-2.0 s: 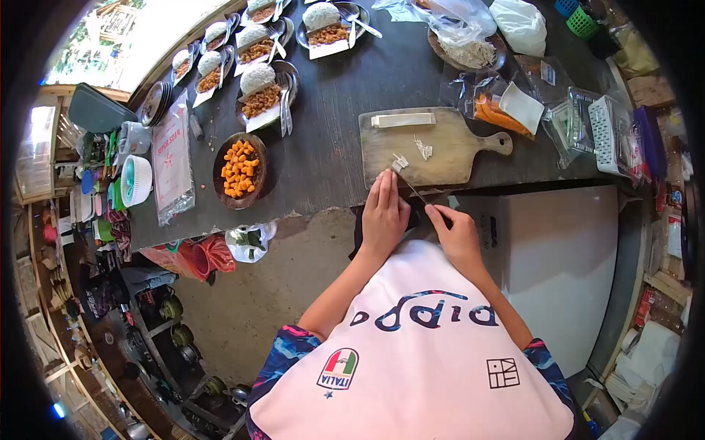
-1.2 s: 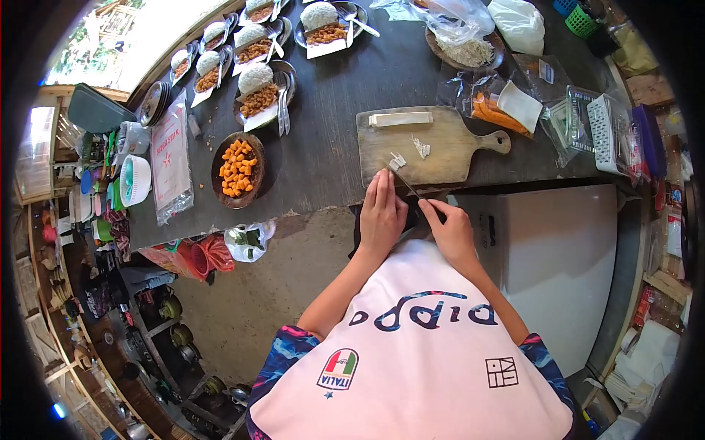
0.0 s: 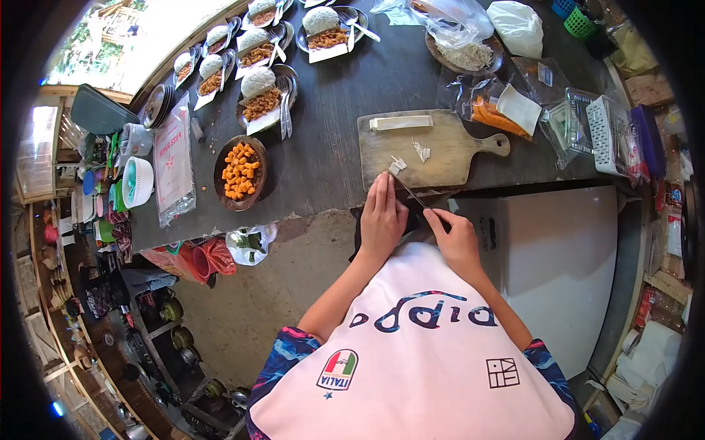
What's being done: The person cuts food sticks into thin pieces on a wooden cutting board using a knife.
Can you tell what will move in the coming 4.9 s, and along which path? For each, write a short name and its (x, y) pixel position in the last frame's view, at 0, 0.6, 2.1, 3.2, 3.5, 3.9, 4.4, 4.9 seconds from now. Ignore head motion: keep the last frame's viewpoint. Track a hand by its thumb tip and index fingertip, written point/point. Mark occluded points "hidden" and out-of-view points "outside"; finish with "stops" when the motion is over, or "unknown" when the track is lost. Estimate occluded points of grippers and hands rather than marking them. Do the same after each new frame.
small kitchen knife: (413, 195) (414, 195) (416, 199) (414, 199) (414, 200) (412, 199) (414, 191) (441, 180)
bunch of thin pale food slices: (398, 164) (398, 164) (398, 164) (398, 164) (398, 164) (398, 164) (398, 164) (427, 158)
left hand: (397, 202)/(387, 177) (397, 204)/(390, 177) (399, 207)/(392, 180) (398, 209)/(390, 181) (398, 209)/(389, 181) (396, 209)/(389, 182) (392, 200)/(389, 181) (390, 188)/(392, 176)
right hand: (425, 212)/(431, 211) (423, 209)/(430, 208) (429, 216)/(437, 214) (427, 215)/(434, 214) (427, 216)/(434, 217) (425, 214)/(434, 213) (427, 204)/(425, 210) (450, 197)/(444, 207)

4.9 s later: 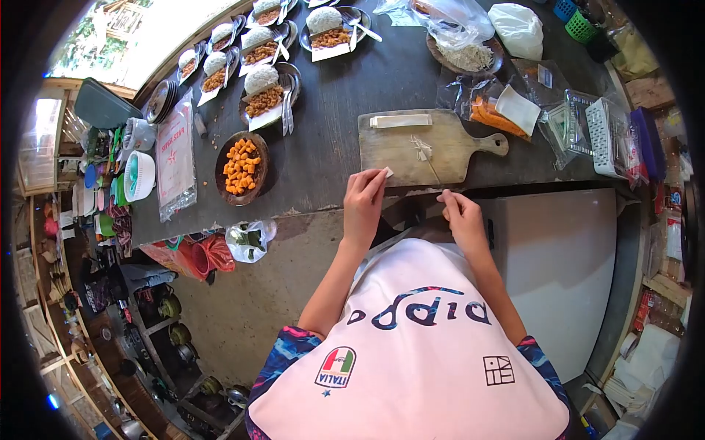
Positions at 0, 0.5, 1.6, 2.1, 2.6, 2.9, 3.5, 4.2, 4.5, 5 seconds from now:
small kitchen knife: (435, 176) (420, 192) (413, 192) (409, 183) (411, 190) (409, 184) (404, 179) (403, 178) (405, 182) (404, 186)
left hand: (384, 183)/(386, 171) (396, 189)/(401, 173) (391, 193)/(397, 174) (390, 194)/(395, 174) (389, 195)/(395, 175) stops
right hand: (444, 193)/(438, 203) (431, 209)/(435, 210) (420, 212)/(425, 217) (415, 201)/(418, 208) (417, 209)/(420, 216) (417, 205)/(420, 211) (412, 201)/(413, 207) (411, 201)/(412, 209) (410, 200)/(412, 206) (412, 207)/(414, 214)

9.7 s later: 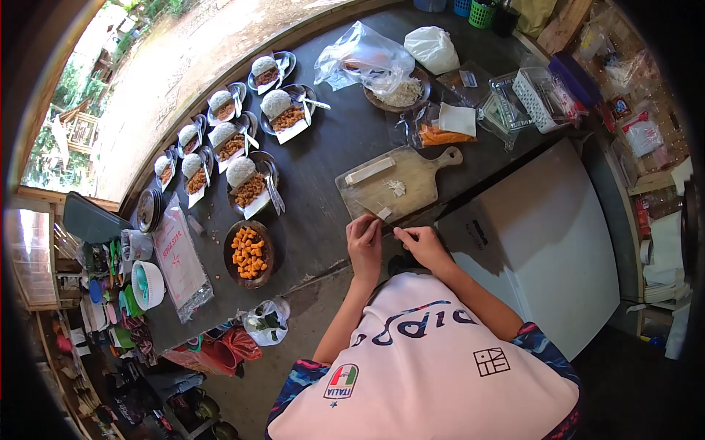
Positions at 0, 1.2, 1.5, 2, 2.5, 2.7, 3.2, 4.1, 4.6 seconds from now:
small kitchen knife: (382, 220) (404, 211) (411, 205) (419, 207) (412, 208) (406, 213) (399, 213) (400, 220) (403, 222)
pale food stick: hidden hidden (372, 172) (374, 171) (373, 211) (380, 222) (377, 214) hidden hidden
left hand: (379, 227)/(379, 221) (352, 209)/(346, 200) (371, 182)/(364, 171) (370, 175)/(366, 169) (371, 218)/(367, 212) (385, 230)/(383, 216) (382, 228)/(385, 212) (387, 233)/(384, 212) (391, 234)/(383, 212)
right hand: (395, 231)/(398, 238) (415, 218)/(414, 235) (422, 223)/(416, 237) (430, 224)/(423, 238) (424, 224)/(418, 238) (417, 227)/(414, 239) (409, 227)/(413, 231) (409, 233)/(414, 235) (413, 235)/(419, 237)

